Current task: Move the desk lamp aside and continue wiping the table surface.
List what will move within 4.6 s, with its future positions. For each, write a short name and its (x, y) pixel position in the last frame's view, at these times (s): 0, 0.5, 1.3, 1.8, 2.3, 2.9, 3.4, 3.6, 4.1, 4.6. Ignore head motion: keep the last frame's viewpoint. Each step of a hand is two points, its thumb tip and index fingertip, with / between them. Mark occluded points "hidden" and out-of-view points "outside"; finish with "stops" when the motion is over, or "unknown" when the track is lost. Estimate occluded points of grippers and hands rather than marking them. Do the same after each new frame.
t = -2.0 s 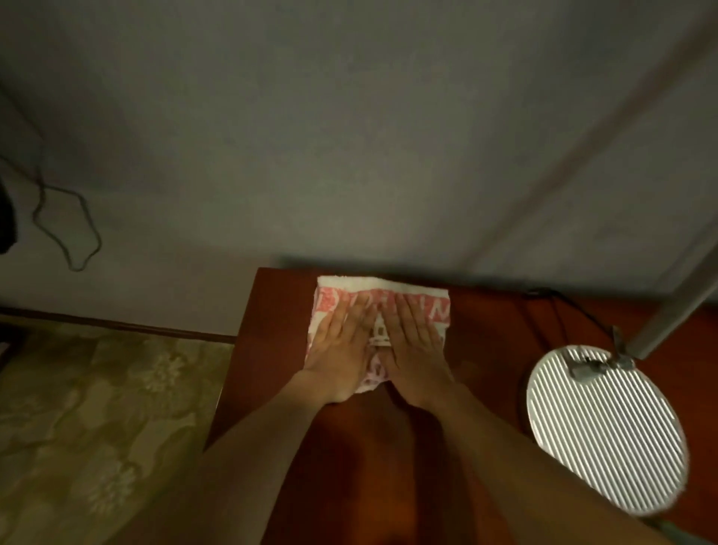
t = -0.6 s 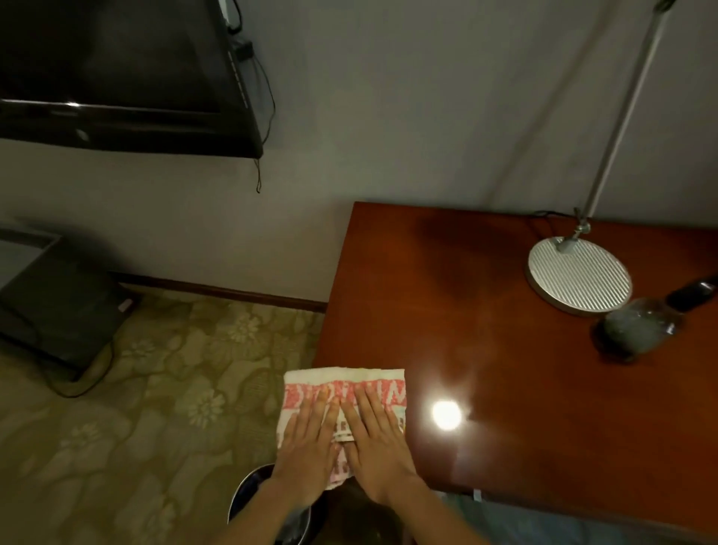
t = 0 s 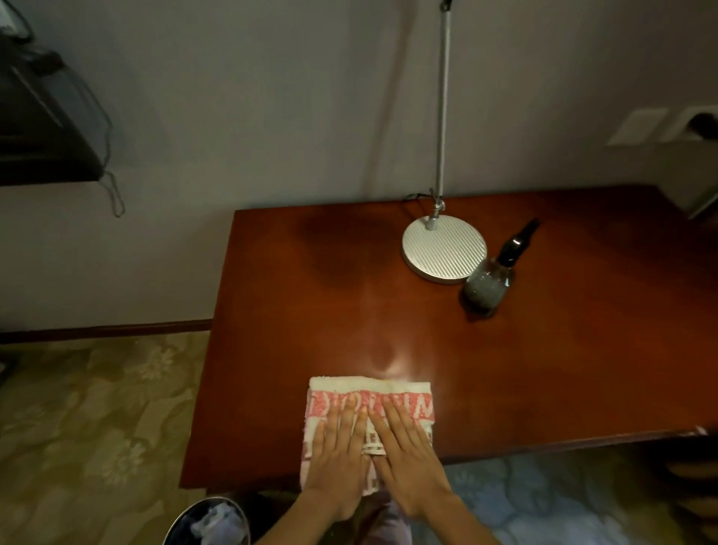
white and pink towel: (369, 432) (366, 337) (349, 216) (358, 337) (294, 418) (210, 451) (210, 468) (214, 475) (214, 475) hidden
left hand: (360, 444)/(353, 412) (363, 362)/(355, 323) (353, 230)/(342, 207) (356, 349)/(351, 314) (297, 436)/(287, 392) (207, 465)/(203, 421) (213, 483)/(213, 429) (235, 439)/(234, 395) (369, 226)/(365, 208) (465, 93)/(443, 111)
right hand: (377, 454)/(381, 415) (367, 356)/(374, 328) (352, 221)/(353, 206) (361, 358)/(370, 319) (296, 431)/(307, 383) (212, 486)/(231, 446) (220, 468)/(219, 421) (260, 420)/(259, 374) (432, 230)/(443, 209) (480, 121)/(486, 115)

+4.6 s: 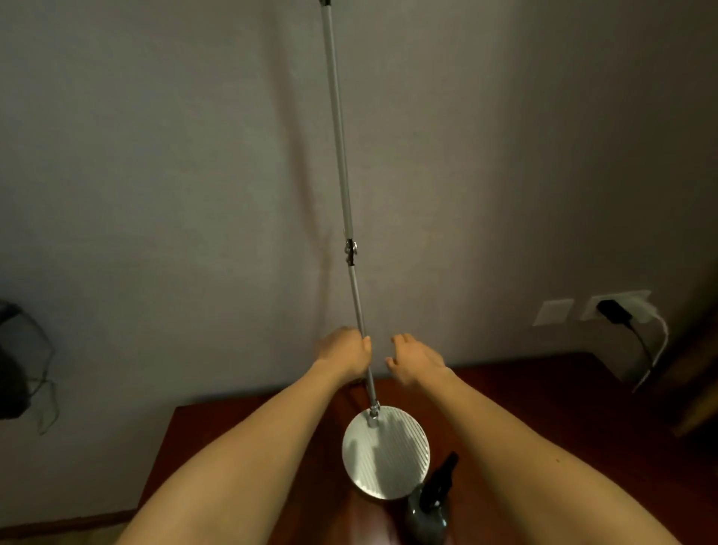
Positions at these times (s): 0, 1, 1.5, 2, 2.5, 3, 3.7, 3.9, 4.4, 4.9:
silver desk lamp: (386, 451) (379, 449) (278, 463) (219, 467) stops
spray bottle with black nozzle: (430, 506) (430, 506) (430, 506) (430, 506) (430, 506) (430, 506) (430, 506) (430, 506) (425, 504) (273, 506)
left hand: (368, 336)/(354, 344) (349, 314)/(343, 325) (251, 321)/(246, 331) (179, 326)/(174, 339) (182, 327)/(175, 340) (186, 351)/(175, 353) (397, 417)/(390, 425) (473, 465)/(429, 470) (431, 470)/(414, 466) (275, 469)/(257, 479)
right hand: (386, 355)/(396, 342) (351, 354)/(353, 358) (256, 359)/(258, 366) (186, 361)/(190, 369) (186, 365)/(193, 369) (211, 375)/(220, 375) (393, 393)/(392, 396) (442, 400)/(441, 405) (429, 440)/(434, 451) (256, 435)/(275, 450)

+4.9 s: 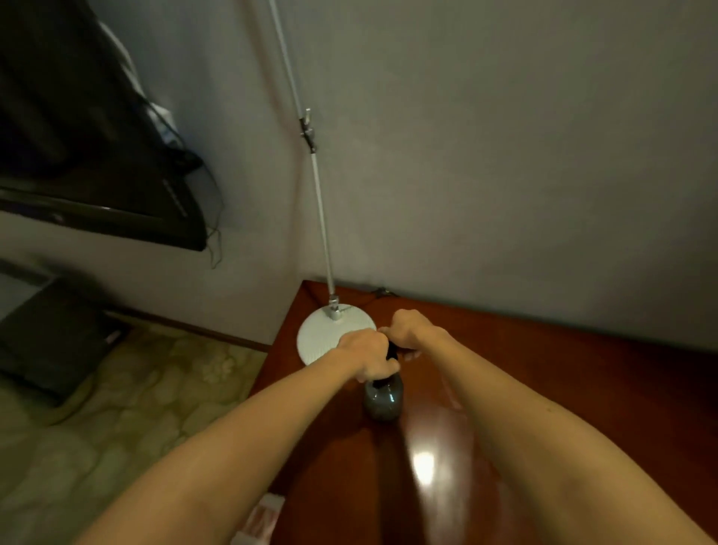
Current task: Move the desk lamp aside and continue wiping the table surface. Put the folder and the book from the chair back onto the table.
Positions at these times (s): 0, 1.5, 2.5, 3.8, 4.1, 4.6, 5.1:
spray bottle with black nozzle: (384, 389) (273, 394) stops
left hand: (395, 361)/(377, 363) (338, 335)/(332, 315) outside outside outside unknown
right hand: (380, 327)/(397, 346) (347, 332)/(360, 323) outside outside outside unknown

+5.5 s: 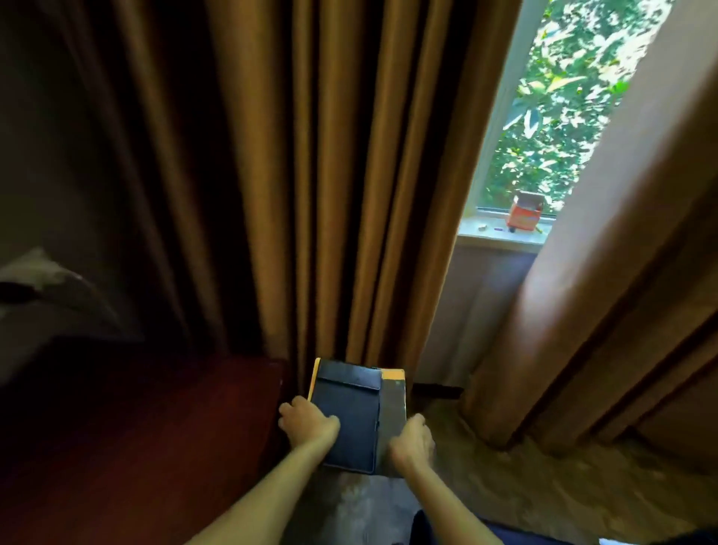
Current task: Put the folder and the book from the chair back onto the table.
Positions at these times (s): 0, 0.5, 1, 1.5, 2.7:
dark blue folder and book: (356, 418) outside outside outside outside
left hand: (332, 416)/(302, 406) outside unknown
right hand: (397, 438)/(408, 424) (123, 509)/(132, 480) outside outside outside

